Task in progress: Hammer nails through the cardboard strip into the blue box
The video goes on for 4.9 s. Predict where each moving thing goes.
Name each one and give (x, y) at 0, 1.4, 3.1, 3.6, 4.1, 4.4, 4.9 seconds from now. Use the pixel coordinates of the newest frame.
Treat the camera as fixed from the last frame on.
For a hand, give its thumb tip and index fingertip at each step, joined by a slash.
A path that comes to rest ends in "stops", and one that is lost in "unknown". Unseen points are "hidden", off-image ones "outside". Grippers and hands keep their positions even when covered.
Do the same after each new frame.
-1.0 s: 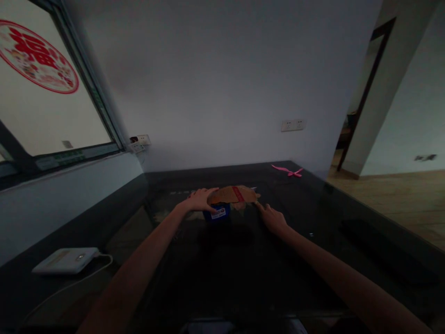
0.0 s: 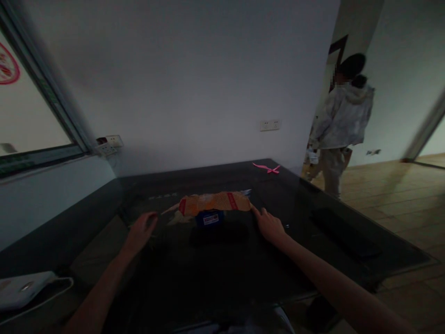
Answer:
wooden-handled hammer: (254, 209) (256, 209) (243, 194) stops
left hand: (159, 218)/(159, 213) (231, 256)/(242, 239) (186, 219)/(186, 211) (186, 213)/(183, 205) (186, 216)/(183, 206) (185, 215)/(183, 207) (202, 244)/(206, 243)
right hand: (261, 217)/(253, 207) (258, 217)/(252, 206) (237, 217)/(233, 206) (248, 199)/(243, 196) (244, 201)/(243, 194) (246, 198)/(243, 194) (259, 200)/(256, 198)

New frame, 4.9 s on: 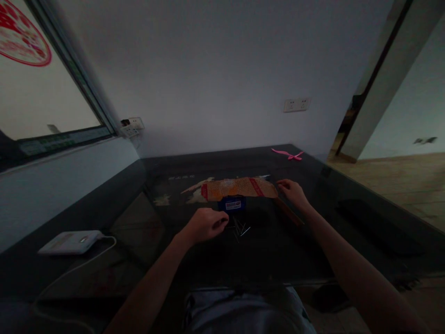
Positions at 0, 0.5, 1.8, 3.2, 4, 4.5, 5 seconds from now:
steel nail: hidden (228, 225) (229, 212) (219, 183) stops
left hand: (223, 222)/(226, 222) (223, 230)/(224, 229) (226, 218)/(230, 214) (219, 181)/(221, 182) stops
right hand: (279, 186)/(276, 184) (276, 192)/(273, 191) (276, 195)/(272, 193) (274, 196)/(272, 193) (269, 199)/(272, 192) (272, 197)/(275, 197) (275, 197)/(277, 197)

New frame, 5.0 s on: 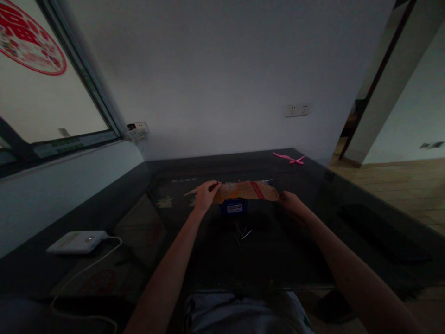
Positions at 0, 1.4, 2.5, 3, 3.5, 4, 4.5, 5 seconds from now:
wooden-handled hammer: (282, 200) (251, 170) (244, 178) (245, 176) (245, 175) (243, 181) (273, 186) (285, 190)
left hand: (220, 185)/(221, 185) (220, 187)/(220, 187) (219, 188)/(221, 188) (220, 188)/(221, 188) (220, 188)/(220, 187) (220, 188)/(221, 188) (211, 183)/(212, 175) (231, 223)/(237, 222)
right hand: (276, 201)/(278, 200) (261, 182)/(261, 183) (256, 188)/(255, 190) (256, 188)/(256, 190) (256, 186)/(255, 188) (257, 192)/(255, 193) (274, 195)/(273, 196) (280, 195)/(279, 194)

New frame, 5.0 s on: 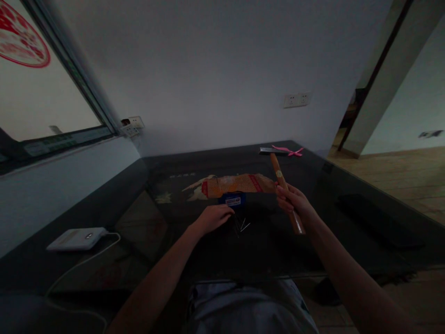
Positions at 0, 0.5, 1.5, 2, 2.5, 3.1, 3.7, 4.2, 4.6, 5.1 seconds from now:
left hand: (229, 216)/(235, 215) (236, 239)/(238, 236) (214, 169)/(213, 165) (218, 174)/(216, 172) (219, 177)/(219, 175) stops

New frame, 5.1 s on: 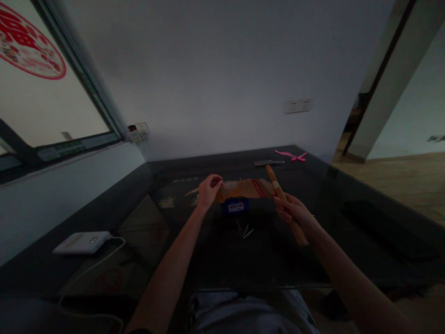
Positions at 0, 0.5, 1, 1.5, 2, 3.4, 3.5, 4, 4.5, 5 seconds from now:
wooden-handled hammer: (279, 191) (278, 191) (278, 191) (277, 190) (251, 171) (244, 179) stops
right hand: (274, 198)/(274, 196) (274, 198)/(274, 197) (274, 198)/(275, 198) (270, 198)/(273, 197) (254, 185)/(261, 184) (252, 193)/(257, 192) stops

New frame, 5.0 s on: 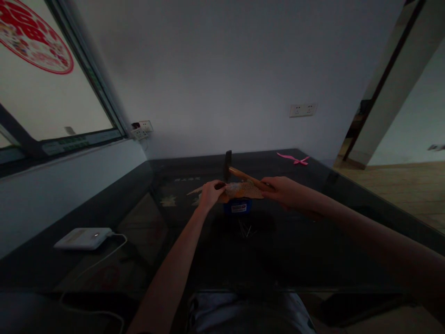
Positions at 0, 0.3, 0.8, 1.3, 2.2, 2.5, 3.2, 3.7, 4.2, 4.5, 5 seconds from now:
wooden-handled hammer: (251, 180) (249, 183) (251, 183) (249, 182) (252, 178) (253, 180) (269, 184) (273, 189) (273, 191) (273, 191) (259, 181)
right hand: (261, 193)/(262, 194) (259, 195)/(258, 194) (258, 195)/(254, 192) (258, 195)/(255, 193) (260, 192)/(259, 193) (260, 194)/(260, 194) (273, 201)/(269, 194) (273, 204)/(273, 204) (273, 205)/(272, 203) (272, 205)/(270, 202) (264, 197)/(261, 193)

